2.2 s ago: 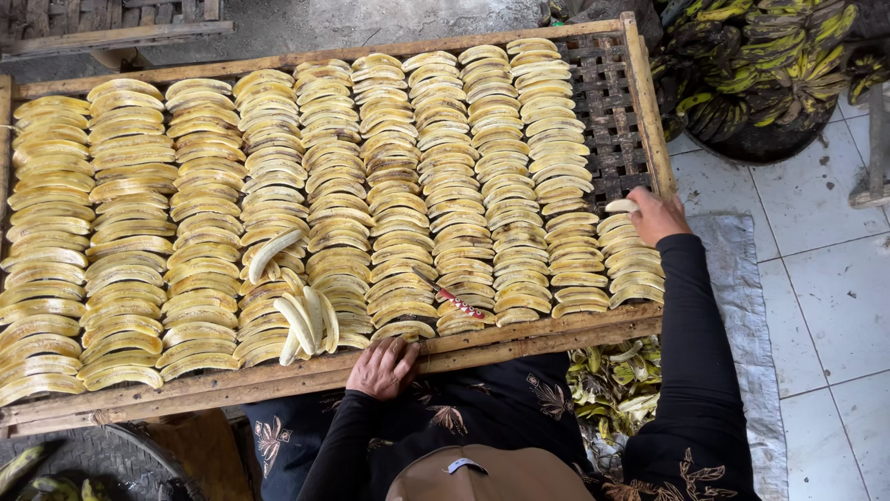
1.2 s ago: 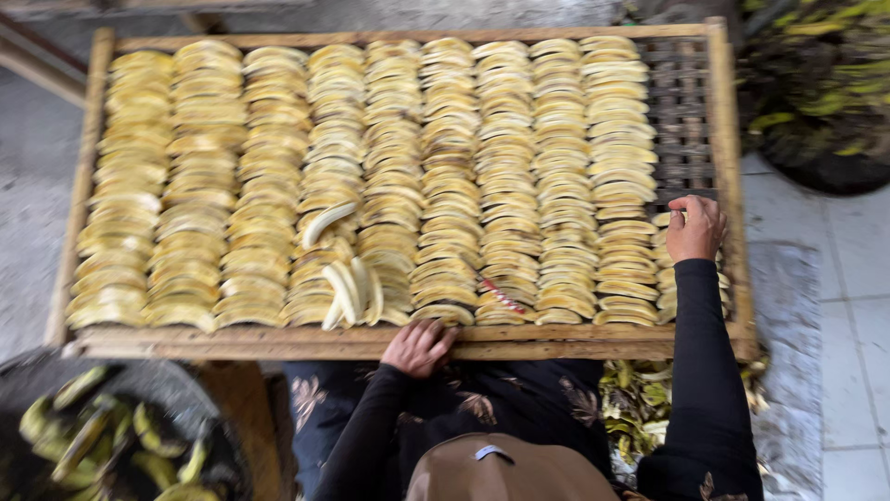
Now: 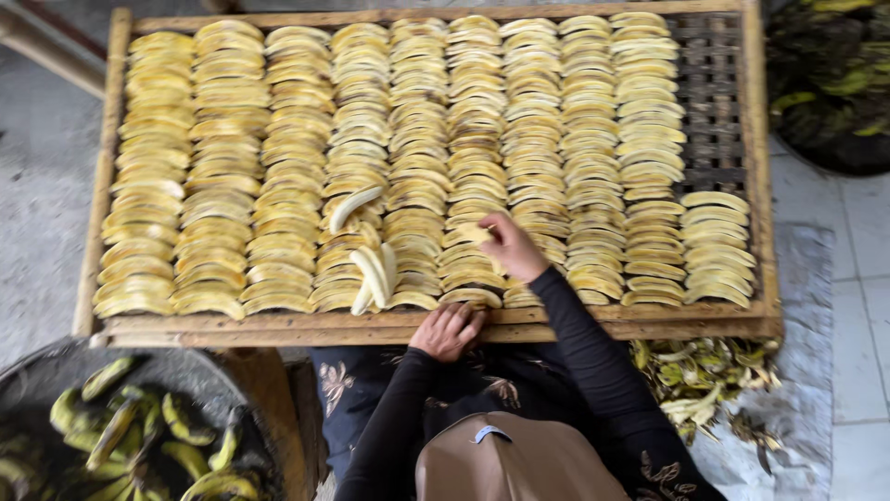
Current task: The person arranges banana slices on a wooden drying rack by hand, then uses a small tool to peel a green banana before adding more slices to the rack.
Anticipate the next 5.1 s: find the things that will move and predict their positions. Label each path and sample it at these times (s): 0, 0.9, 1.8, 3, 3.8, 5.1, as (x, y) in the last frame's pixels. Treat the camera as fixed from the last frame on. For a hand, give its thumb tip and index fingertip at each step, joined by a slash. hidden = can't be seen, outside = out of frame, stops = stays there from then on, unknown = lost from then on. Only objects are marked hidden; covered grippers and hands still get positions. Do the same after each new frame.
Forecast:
peeled banana slice: (480, 235) (700, 187) (707, 182) (707, 182) (707, 182) hidden
peeled banana slice: (370, 274) (370, 274) (359, 261) (709, 173) (725, 161) (727, 157)
peeled banana slice: (388, 267) (388, 267) (388, 267) (388, 267) (388, 267) (404, 250)
right hand: (483, 245)/(483, 227) (709, 180)/(698, 179) (364, 274)/(364, 242) (709, 183)/(712, 167) (745, 164)/(761, 154) (406, 265)/(402, 243)

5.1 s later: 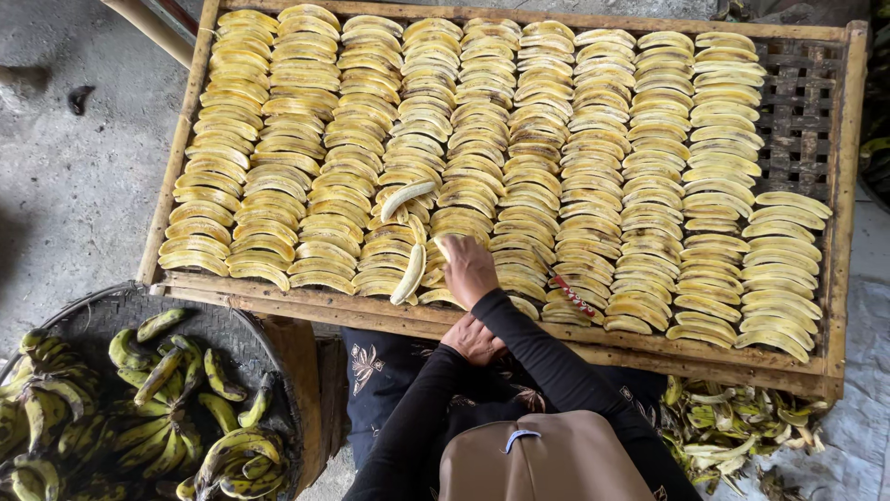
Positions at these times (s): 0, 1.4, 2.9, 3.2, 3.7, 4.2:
peeled banana slice: (445, 249) (673, 203) (787, 184) stops
peeled banana slice: (412, 274) (412, 274) (412, 274) (412, 274) (398, 285) (383, 221)
right hand: (446, 264)/(445, 242) (689, 210)/(700, 201) (821, 191)/(815, 176) (650, 193)/(653, 177) (404, 292)/(394, 272) (381, 232)/(376, 208)

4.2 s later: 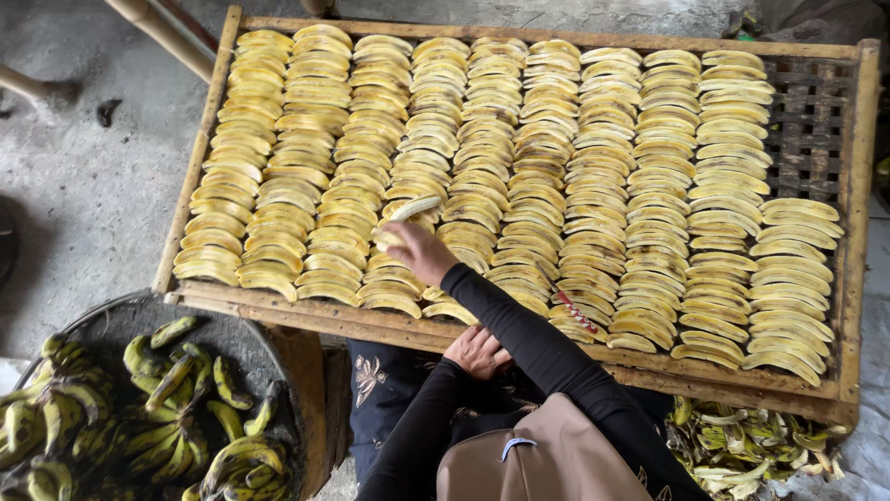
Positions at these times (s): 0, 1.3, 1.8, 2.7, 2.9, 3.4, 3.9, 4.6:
peeled banana slice: (389, 239) (799, 184) (807, 181) stops
peeled banana slice: hidden (698, 248) (688, 232) (806, 167) (802, 169) (798, 164) (815, 156) (815, 156)
peeled banana slice: (413, 207) (413, 207) (413, 207) (413, 207) (413, 207) (413, 207) (402, 212) (691, 172)
right hand: (387, 251)/(383, 228) (805, 187)/(801, 179) (689, 240)/(699, 221) (830, 179)/(836, 174) (830, 185)/(829, 176) (797, 166)/(791, 158) (418, 214)/(397, 200) (704, 177)/(689, 163)

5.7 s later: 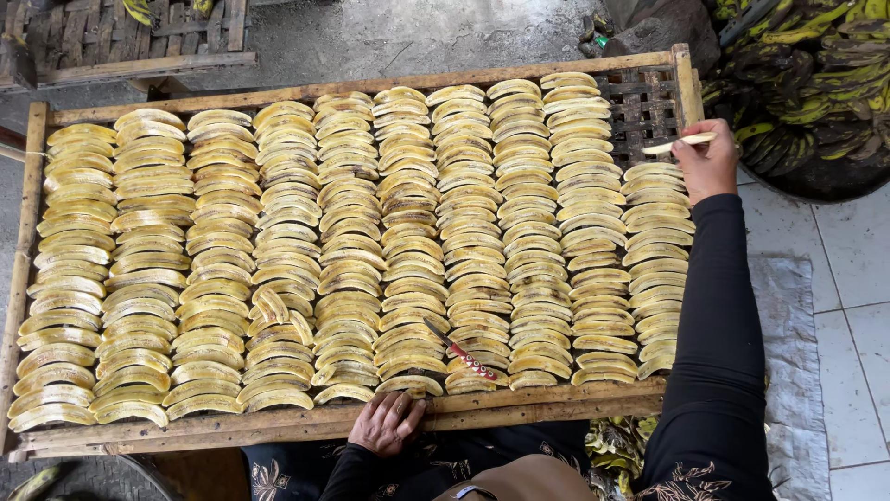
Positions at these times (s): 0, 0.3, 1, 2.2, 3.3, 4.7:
small red-handled knife: (462, 354) (462, 354) (462, 354) (462, 354) (532, 373) (530, 388)
peeled banana slice: (677, 143) (654, 163) (646, 156) (653, 165) stops
left hand: (419, 425)/(422, 403) (420, 424)/(424, 402) (421, 422)/(423, 400) (422, 421)/(425, 401) outside outside
right hand: (676, 145)/(689, 135) (668, 156)/(680, 151) (644, 163)/(638, 164) (597, 234)/(598, 227) (529, 387)/(541, 372) (528, 410)/(539, 391)

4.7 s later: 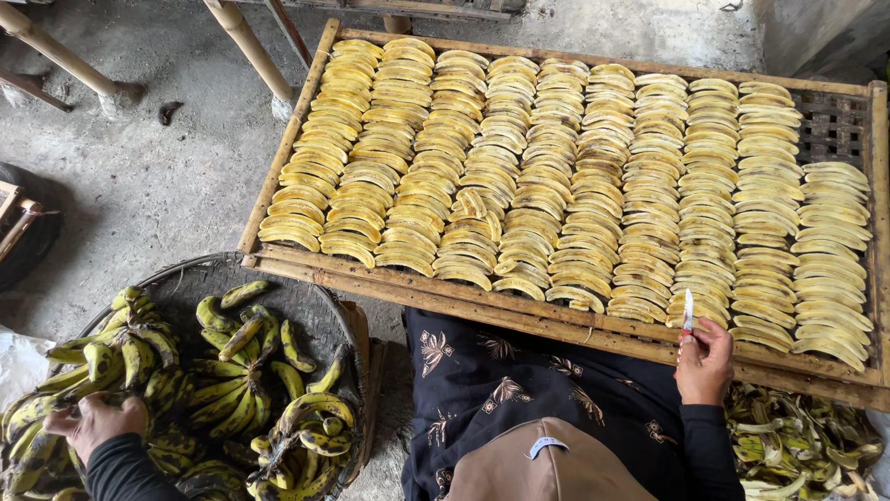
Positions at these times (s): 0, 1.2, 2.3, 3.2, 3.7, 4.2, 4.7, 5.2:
small red-handled knife: (687, 324) (687, 321) (657, 355) (644, 354) (641, 355) (638, 352) (596, 346) (598, 345)
large dark banana bunch: (49, 434) (81, 401) (85, 458) stops
small green banana bunch: hidden hidden (435, 268) (271, 317) (269, 329) (279, 328) (286, 346) (286, 346)
single green banana: hidden hidden hidden hidden hidden (273, 334) (527, 312) (576, 336)
left hand: (126, 396)/(89, 399) (126, 446)/(84, 451) (397, 291)/(398, 269) (312, 330)/(290, 326) (344, 323)/(309, 304) (244, 320)/(278, 316) (519, 305)/(526, 287) (575, 352)/(574, 319)
right hand: (687, 337)/(703, 323) (687, 332)/(702, 318) (667, 345)/(663, 336) (649, 344)/(645, 335) (646, 343)/(643, 336) (644, 342)/(641, 336) (600, 332)/(581, 312) (597, 350)/(585, 324)

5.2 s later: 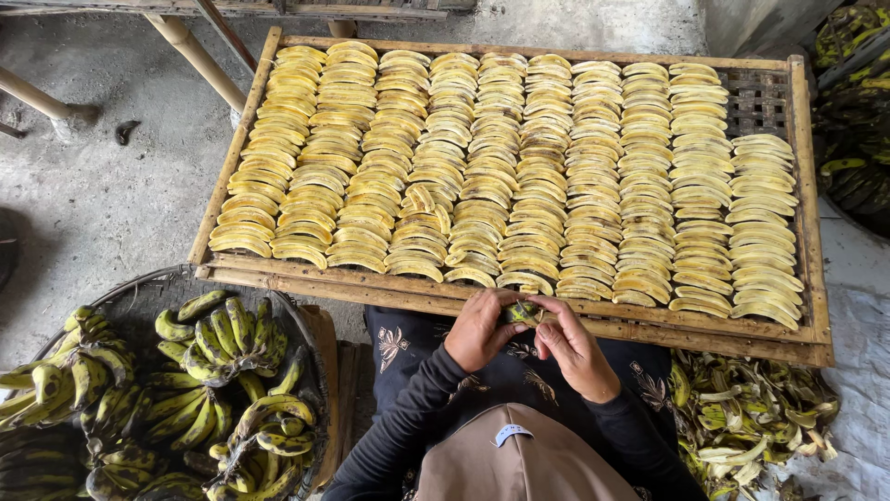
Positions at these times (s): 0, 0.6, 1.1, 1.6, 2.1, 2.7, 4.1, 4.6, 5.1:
small red-handled knife: (542, 320) (559, 323) (569, 312) (579, 302) (589, 292) (557, 304) hidden (582, 297) (775, 426)
single green banana: (521, 313) (534, 318) (491, 304) (541, 298) (526, 313) (522, 304) (545, 253) stops
left hand: (522, 329)/(518, 297) (534, 324)/(525, 301) (473, 286)/(482, 266) (536, 306)/(547, 299) (514, 301)/(520, 290) (510, 285)/(509, 274) (532, 233)/(537, 223) (545, 237)/(553, 224) (534, 224)/(544, 223)
right hand: (541, 325)/(530, 301) (568, 312)/(557, 309) (851, 415)/(830, 401) (553, 299)/(557, 291) (569, 290)/(564, 287) (541, 312)/(537, 312) (651, 312)/(663, 304) (561, 284)/(561, 273) (836, 402)/(819, 402)

